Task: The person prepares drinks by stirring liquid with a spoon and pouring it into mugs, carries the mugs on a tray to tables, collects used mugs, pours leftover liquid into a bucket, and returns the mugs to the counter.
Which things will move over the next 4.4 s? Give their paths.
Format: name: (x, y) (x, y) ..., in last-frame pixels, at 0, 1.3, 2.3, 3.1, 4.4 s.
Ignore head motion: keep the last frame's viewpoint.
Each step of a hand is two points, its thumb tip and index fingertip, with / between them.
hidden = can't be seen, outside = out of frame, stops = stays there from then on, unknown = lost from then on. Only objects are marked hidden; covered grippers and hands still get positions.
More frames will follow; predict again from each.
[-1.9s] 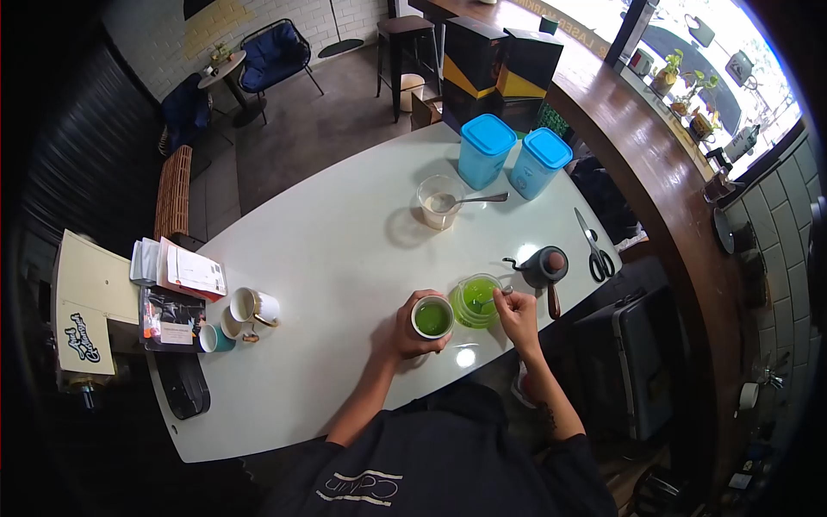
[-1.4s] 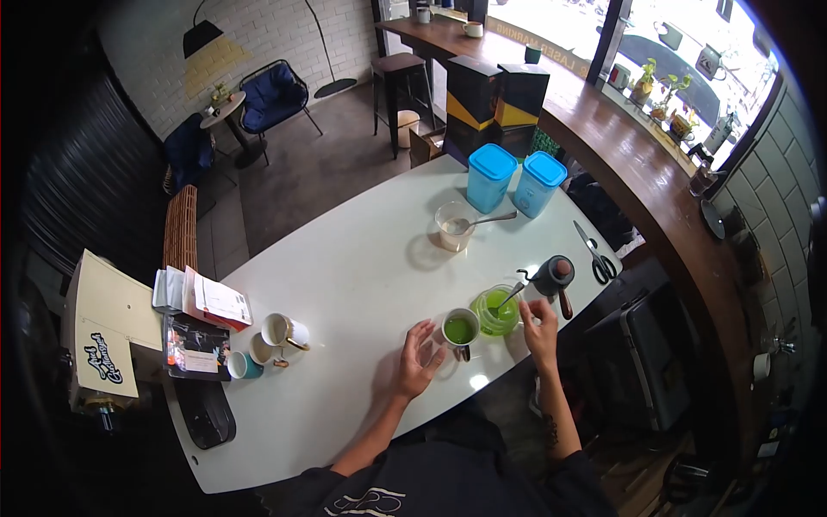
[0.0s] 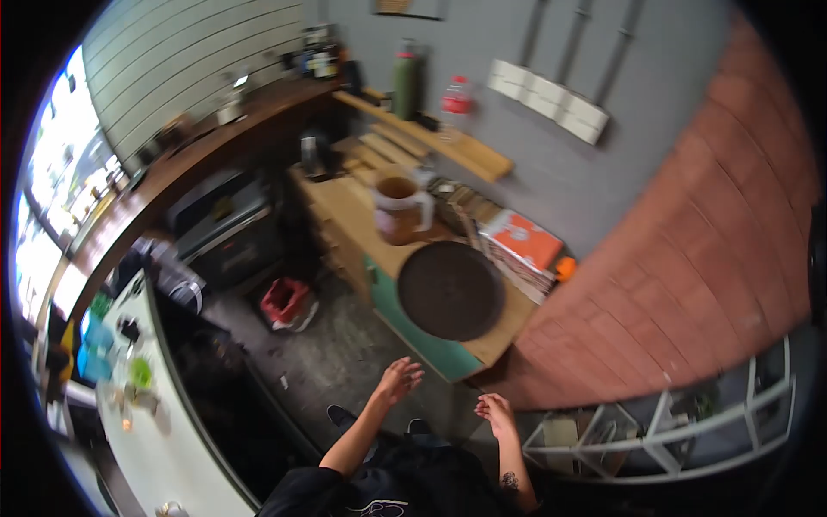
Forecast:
white mug with gold handle: (146, 401) (146, 401) (146, 401) (143, 417) outside
round dark serving tray: (450, 291) (272, 357) (203, 448) (209, 450) outside
left hand: (406, 359)/(408, 358) (247, 411)/(250, 405) (252, 480)/(245, 472) (259, 460)/(253, 460) (492, 505)/(485, 514)
right hand: (486, 397)/(481, 398) (314, 309)/(312, 314) (163, 386)/(155, 383) (145, 409)/(154, 407) outside

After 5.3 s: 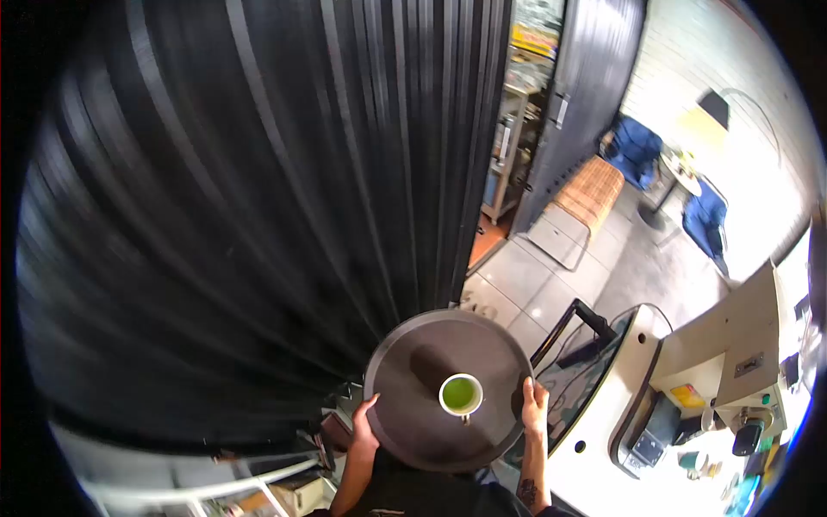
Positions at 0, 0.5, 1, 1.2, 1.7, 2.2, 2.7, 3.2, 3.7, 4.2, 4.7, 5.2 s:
white mug with gold handle: (460, 396) (521, 299) (593, 229) (610, 221) (655, 210) (691, 211) (699, 202) (705, 185) (701, 175) (692, 167) (678, 172) (676, 173)
round dark serving tray: (448, 389) (518, 297) (593, 229) (610, 223) (654, 209) (692, 210) (699, 201) (705, 184) (701, 174) (691, 166) (677, 171) (675, 171)
left hand: (370, 399)/(379, 395) (472, 259)/(471, 268) (560, 197)/(554, 204) (580, 192)/(579, 203) (637, 184)/(634, 192) (676, 189)/(672, 195) (682, 183)/(674, 190) (694, 165)/(686, 171) (688, 162)/(682, 169) (678, 157)/(673, 163) (670, 158)/(662, 160) (669, 160)/(663, 164)
right hand: (529, 381)/(524, 398) (577, 325)/(566, 337) (636, 256)/(628, 265) (649, 251)/(642, 257) (679, 237)/(673, 238) (713, 232)/(709, 234) (719, 215)/(715, 217) (721, 198)/(717, 200) (716, 181)/(714, 183) (707, 171)/(704, 172) (689, 182)/(693, 185) (684, 172)/(688, 175)

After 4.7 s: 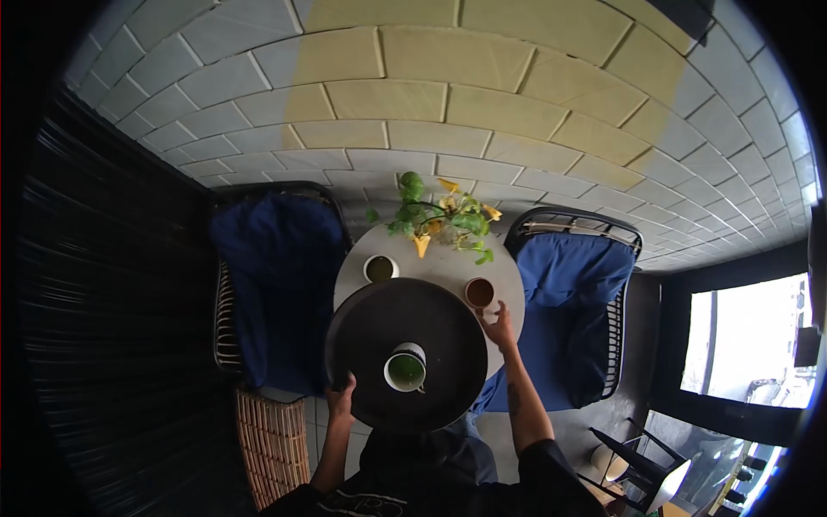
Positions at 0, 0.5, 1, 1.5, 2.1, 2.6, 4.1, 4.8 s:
white mug with gold handle: (406, 368) (401, 375) (413, 364) (472, 322) (493, 296) (493, 295) hidden hidden
round dark serving tray: (406, 355) (399, 362) (411, 353) (401, 353) (392, 354) (385, 356) (545, 489) outside
brown ceramic mug: (479, 293) (459, 287) (447, 283) (447, 283) (447, 283) (447, 284) outside outside
left hand: (350, 373)/(335, 375) (351, 387)/(343, 385) (361, 373)/(354, 370) (353, 369)/(339, 371) (347, 375)/(339, 371) (339, 377)/(334, 375) (522, 488)/(518, 469) outside
right hand: (474, 318)/(501, 298) (448, 301)/(472, 277) (414, 383)/(414, 332) (466, 334)/(484, 299) (479, 303)/(502, 281) (437, 302)/(455, 267) outside/(573, 513) outside

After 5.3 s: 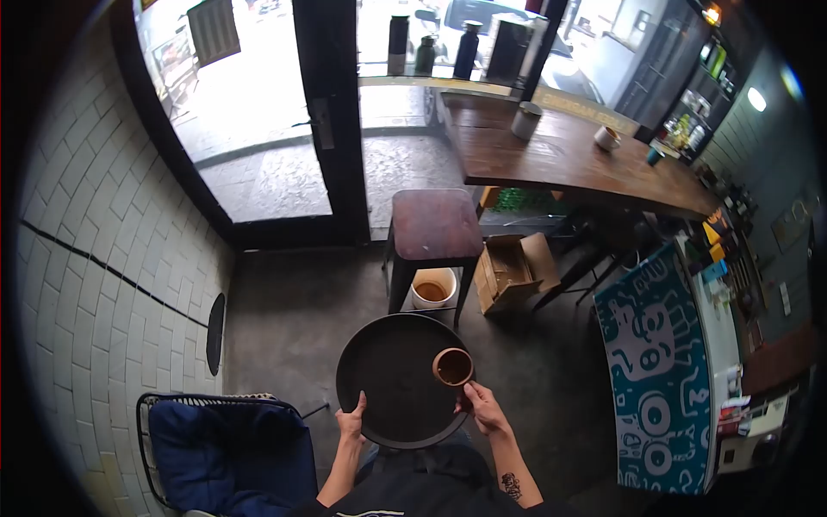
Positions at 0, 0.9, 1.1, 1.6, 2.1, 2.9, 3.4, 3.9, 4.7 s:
round dark serving tray: (404, 381) (408, 385) (421, 388) (422, 382) (422, 386) (422, 385) (538, 409) (626, 471) outside
brown ceramic mug: (452, 367) (428, 294) (437, 296) hidden hidden (439, 349) (557, 409) (636, 475) outside
left hand: (364, 393)/(360, 394) (379, 406)/(382, 416) (396, 408)/(398, 416) (398, 403)/(399, 411) (397, 407)/(398, 417) (392, 395)/(388, 401) (505, 400)/(495, 399) (618, 455)/(611, 451) (696, 504)/(693, 499)
right hand: (465, 385)/(457, 390) (436, 301)/(435, 308) (439, 293)/(440, 299) (449, 278)/(452, 283) (448, 283)/(453, 282) (453, 359)/(453, 370) (555, 430)/(545, 437) (661, 515)/(657, 514) outside

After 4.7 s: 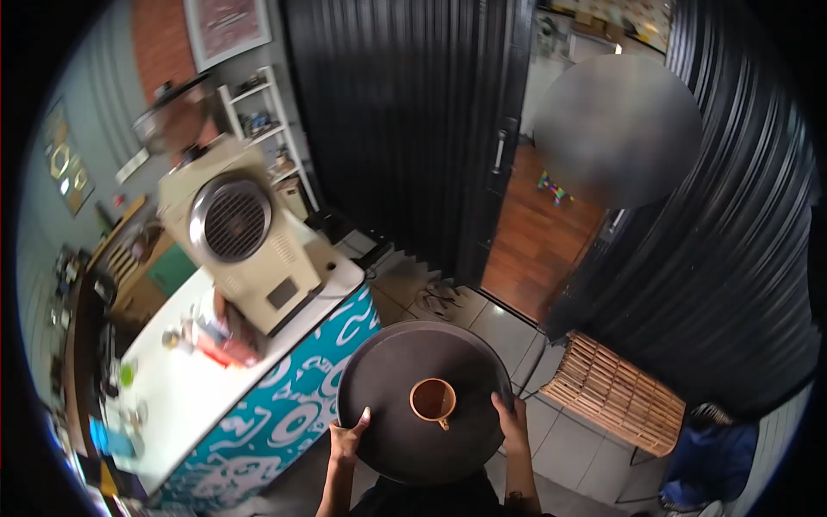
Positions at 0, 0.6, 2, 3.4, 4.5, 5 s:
round dark serving tray: (425, 402) (450, 243) (308, 165) (179, 226) (176, 241) (169, 237)
brown ceramic mug: (433, 399) (455, 237) (308, 157) (177, 224) (178, 238) (168, 228)
left hand: (370, 412)/(364, 411) (411, 249)/(407, 257) (293, 173)/(301, 177) (174, 241)/(178, 242) (162, 258)/(167, 266) (160, 247)/(163, 257)
right hand: (494, 394)/(495, 392) (496, 227)/(495, 234) (319, 140)/(319, 149) (181, 209)/(183, 214) (173, 225)/(174, 225) (170, 227)/(171, 231)

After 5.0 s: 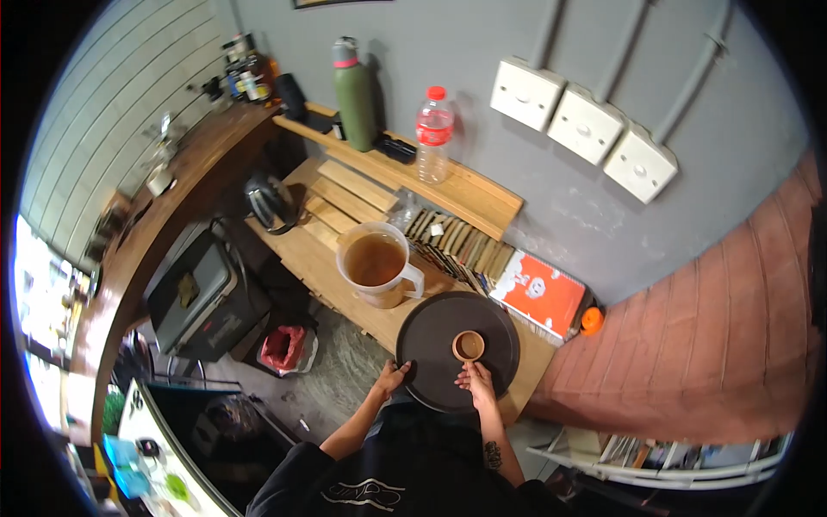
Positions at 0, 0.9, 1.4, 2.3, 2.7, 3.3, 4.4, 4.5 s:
brown ceramic mug: (468, 346) (268, 488) outside outside outside outside stops
left hand: (410, 359)/(400, 359) (288, 508)/(274, 498) outside outside outside outside outside outside
right hand: (468, 362)/(462, 368) (282, 487)/(292, 491) outside outside outside outside outside outside

